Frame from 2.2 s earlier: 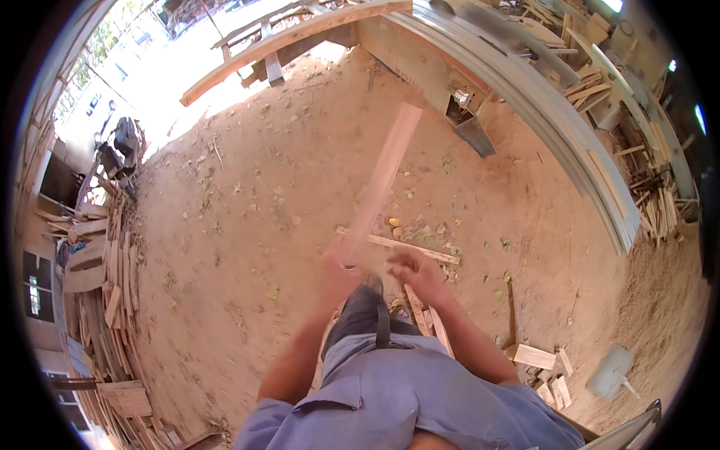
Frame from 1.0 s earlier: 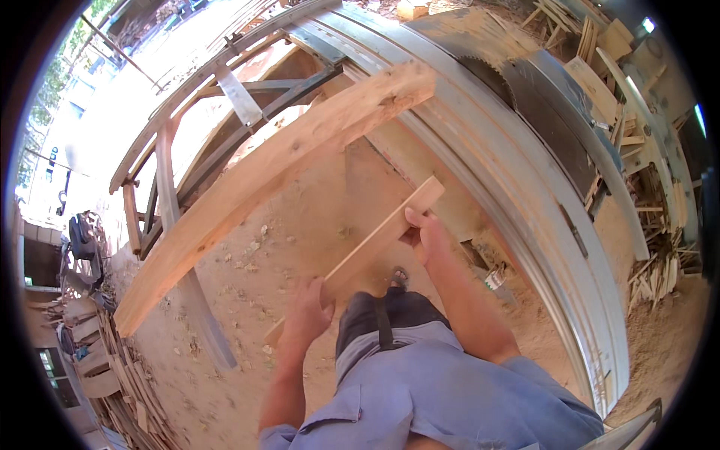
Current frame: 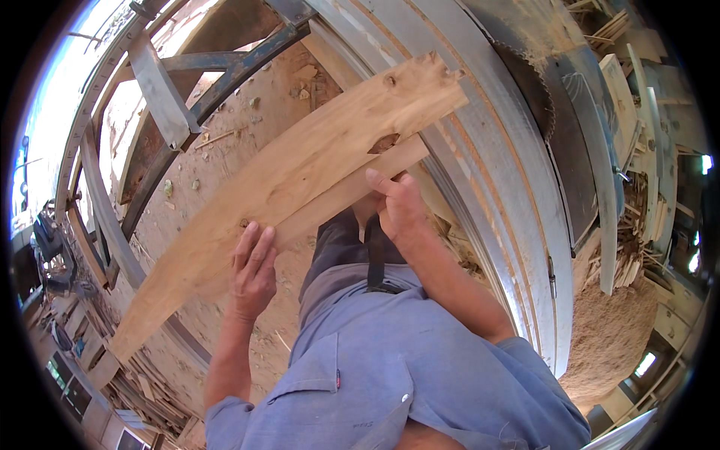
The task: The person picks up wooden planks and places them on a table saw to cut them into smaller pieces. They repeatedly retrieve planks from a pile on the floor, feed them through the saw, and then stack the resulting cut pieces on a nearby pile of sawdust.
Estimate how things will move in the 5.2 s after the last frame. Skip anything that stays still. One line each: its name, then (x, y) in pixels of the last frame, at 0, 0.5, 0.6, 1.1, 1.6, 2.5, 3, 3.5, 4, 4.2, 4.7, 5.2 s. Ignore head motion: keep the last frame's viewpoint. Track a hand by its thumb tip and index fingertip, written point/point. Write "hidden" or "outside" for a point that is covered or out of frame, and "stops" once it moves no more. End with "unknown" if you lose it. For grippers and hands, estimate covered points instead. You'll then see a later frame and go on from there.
narrow curved wooden plank: (332, 202) (333, 202) (333, 202) (332, 204) (371, 263) (486, 376) (481, 384) (478, 407) (467, 419) (476, 420) (504, 410) (529, 392)
left hand: (264, 258)/(271, 246) (270, 257)/(275, 252) (270, 257)/(274, 251) (272, 263)/(276, 256) (317, 297)/(337, 285) (453, 362)/(480, 357) (482, 371)/(496, 367) (488, 419)/(492, 412) (519, 408)/(523, 406) (534, 397)/(538, 395) (549, 372)/(557, 368) (548, 369)/(558, 364)
right hand: (372, 168)/(371, 158) (372, 169)/(371, 159) (372, 170)/(370, 160) (374, 174)/(374, 163) (434, 259)/(432, 237) (484, 377)/(487, 366) (481, 381)/(480, 374) (471, 397)/(470, 392) (472, 417)/(473, 412) (478, 419)/(479, 415) (506, 410)/(503, 408) (530, 392)/(528, 390)

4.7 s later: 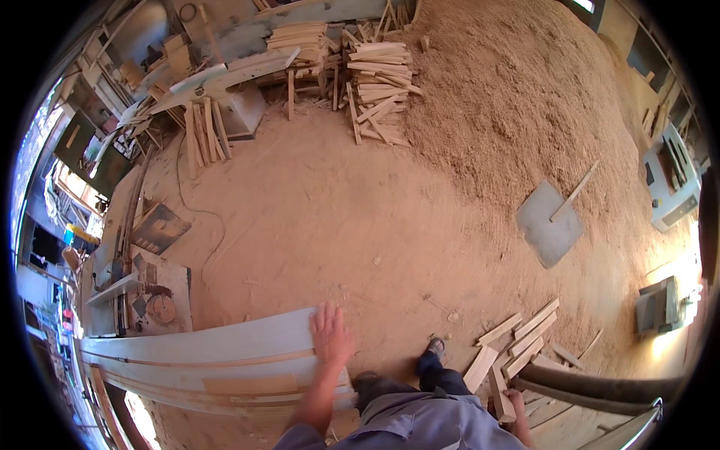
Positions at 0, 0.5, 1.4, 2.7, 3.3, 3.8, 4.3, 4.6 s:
narrow curved wooden plank: (502, 396) (524, 303) hidden (346, 131) (342, 121) (339, 138) stops
left hand: (348, 331)/(338, 310) (332, 337)/(314, 316) (344, 128)/(339, 125) (360, 48)/(359, 48) (349, 40)/(354, 44) (351, 56)/(355, 50) (350, 56)/(353, 50) (352, 49)/(353, 50)
right hand: (505, 391)/(496, 395) (524, 300)/(516, 306) (447, 202)/(451, 208) (340, 126)/(344, 131) (337, 117)/(338, 123) (330, 134)/(335, 141) (331, 136)/(335, 143) (327, 134)/(331, 139)

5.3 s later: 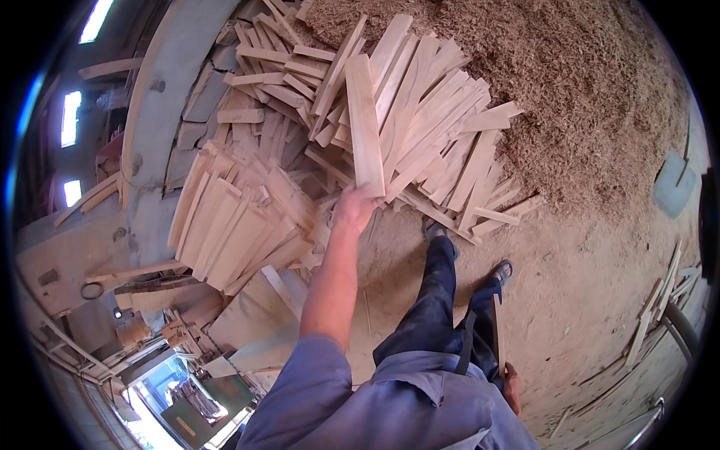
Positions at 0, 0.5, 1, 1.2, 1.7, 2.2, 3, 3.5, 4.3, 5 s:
narrow curved wooden plank: (499, 343) (519, 339) (478, 403) (455, 418) (441, 440) outside outside outside outside outside
wide pale wooden plank: (364, 126) (409, 190) (516, 319) (550, 343) (538, 423) outside (596, 442) (645, 413) hidden (610, 448)
left hand: (369, 183)/(375, 174) (411, 285)/(418, 258) (502, 329)/(510, 316) (531, 351)/(538, 344) (530, 423)/(534, 419) outside (598, 441)/(595, 437) unknown
right hand: (501, 373)/(504, 363) (510, 374)/(519, 361) (465, 404)/(473, 399) (429, 423)/(438, 422) (422, 432)/(428, 433) outside outside outside outside outside

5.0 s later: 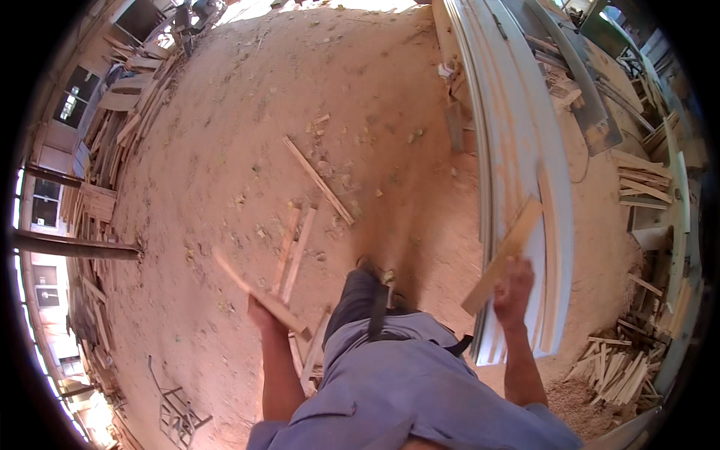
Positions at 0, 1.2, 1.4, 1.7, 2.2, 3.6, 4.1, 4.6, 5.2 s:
wide pale wooden plank: (261, 295) (395, 12) outside outside outside outside outside stops
left hand: (251, 291)/(265, 291) (385, 10)/(384, 14) outside outside outside outside outside outside outside
right hand: (504, 285)/(514, 260) (405, 15)/(402, 19) outside/(413, 2) outside outside outside outside stops

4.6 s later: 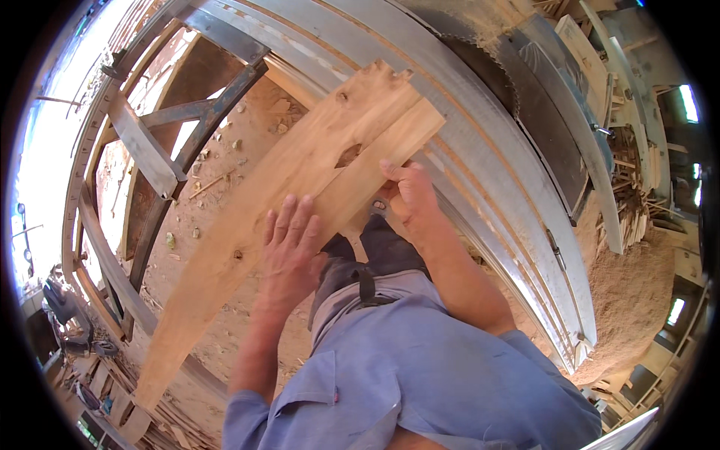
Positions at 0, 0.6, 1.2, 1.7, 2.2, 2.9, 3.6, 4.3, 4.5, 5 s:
wide pale wooden plank: (369, 174) (366, 176) (370, 176) (369, 177) (370, 178) (341, 167) (344, 161) stops
left hand: (321, 258)/(317, 222) (315, 255)/(310, 226) (316, 253)/(311, 226) (316, 253)/(313, 219) (315, 262)/(318, 227) (267, 253)/(272, 210) (264, 253)/(276, 207) (274, 258)/(284, 217) (276, 254)/(285, 216) (273, 256)/(284, 223)
right hand: (383, 159)/(378, 152) (383, 163)/(378, 154) (384, 164)/(380, 156) (382, 165)/(381, 154) (377, 169)/(382, 156) (335, 211)/(352, 176) (329, 213)/(350, 172) (342, 185)/(346, 168) (346, 183)/(349, 168) (349, 184)/(356, 166)

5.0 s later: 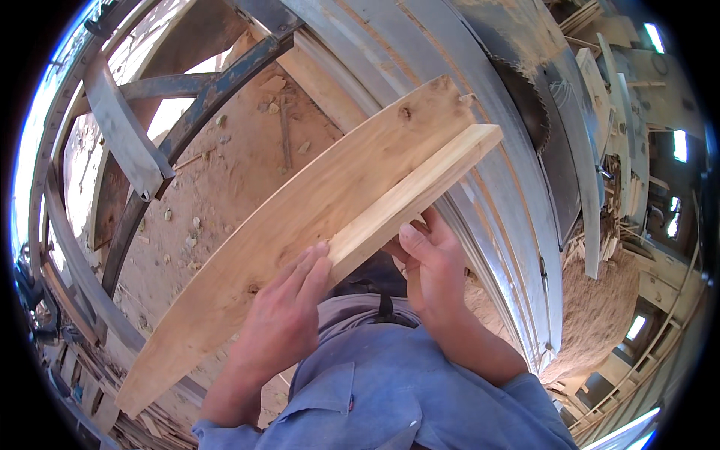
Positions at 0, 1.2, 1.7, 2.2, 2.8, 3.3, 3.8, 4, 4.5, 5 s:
wide pale wooden plank: (405, 199) (484, 281) (523, 258) (506, 252) (513, 257) (518, 261) (520, 273) (527, 267) (533, 228) (548, 204)
left hand: (307, 298)/(325, 262) (469, 343)/(471, 317) (445, 286)/(442, 279) (431, 269)/(431, 270) (438, 279)/(433, 275) (431, 271)/(418, 272) (432, 267)/(425, 264) (438, 270)/(435, 267) (533, 253)/(542, 239) (534, 216)/(541, 197)
right hand: (407, 224)/(404, 196) (469, 327)/(473, 296) (520, 302)/(538, 285) (522, 300)/(529, 288) (523, 307)/(531, 292) (527, 307)/(534, 294) (525, 315)/(532, 301) (535, 315)/(541, 294) (552, 266)/(544, 253) (546, 249)/(549, 240)

